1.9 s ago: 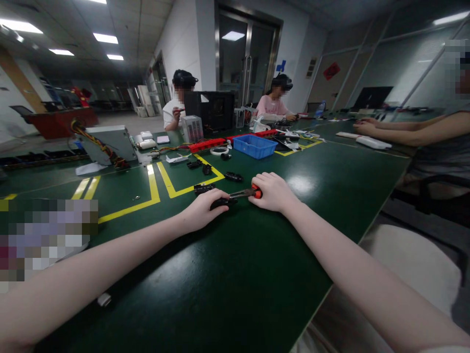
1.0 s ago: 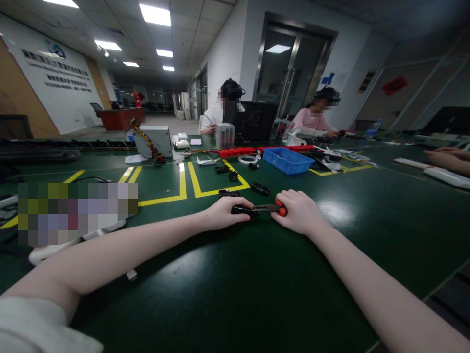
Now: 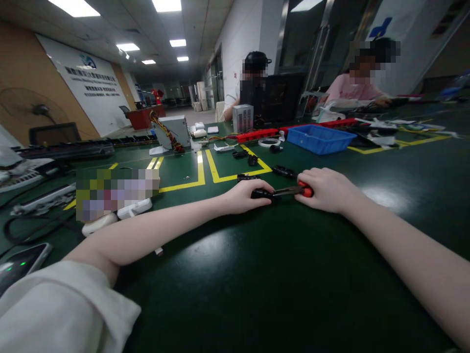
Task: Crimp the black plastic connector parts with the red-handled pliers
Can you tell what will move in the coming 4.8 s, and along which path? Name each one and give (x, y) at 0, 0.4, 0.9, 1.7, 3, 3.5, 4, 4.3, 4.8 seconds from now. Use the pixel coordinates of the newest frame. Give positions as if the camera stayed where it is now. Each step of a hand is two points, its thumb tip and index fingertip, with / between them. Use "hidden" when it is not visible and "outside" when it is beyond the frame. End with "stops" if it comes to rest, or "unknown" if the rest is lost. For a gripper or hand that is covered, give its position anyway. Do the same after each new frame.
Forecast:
red-handled pliers: (298, 189) (304, 188) (300, 194) (299, 193) (305, 187) (310, 185) (304, 187) stops
left hand: (270, 201)/(276, 193) (271, 204)/(278, 197) (271, 205)/(276, 198) (272, 207)/(276, 198) (279, 210)/(283, 193) stops
right hand: (295, 194)/(304, 191) (301, 192)/(310, 188) (296, 198)/(306, 195) (296, 197)/(307, 195) (301, 191)/(307, 186) (296, 192)/(311, 182) (292, 194)/(307, 185) (290, 194)/(311, 188) (289, 193)/(307, 193)

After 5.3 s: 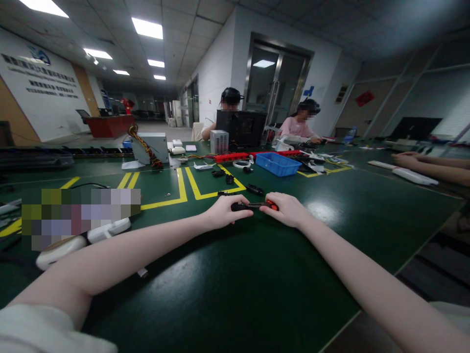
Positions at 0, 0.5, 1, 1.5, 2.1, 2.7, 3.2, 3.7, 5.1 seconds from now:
right hand: (260, 207)/(269, 208) (260, 214)/(263, 201) (267, 210)/(272, 205) (269, 210)/(274, 205) (269, 210)/(274, 206) (269, 210)/(274, 206) (270, 210)/(275, 206) (269, 211)/(273, 205) (273, 207)/(275, 200)

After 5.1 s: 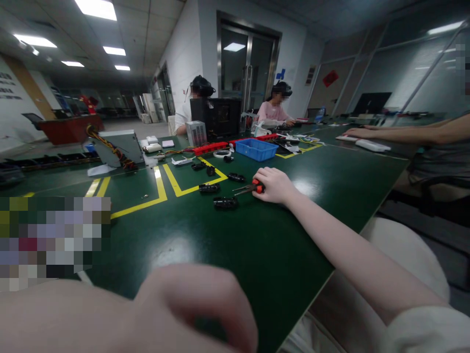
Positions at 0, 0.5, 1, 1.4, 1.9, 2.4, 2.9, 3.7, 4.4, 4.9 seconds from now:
right hand: (253, 191)/(255, 184) (252, 192)/(254, 186) (253, 193)/(254, 186) (260, 185)/(255, 180) (247, 192)/(255, 187) (245, 195)/(255, 187) (245, 195)/(254, 187) (245, 197)/(256, 191) (248, 192)/(258, 185) (245, 195)/(254, 187)

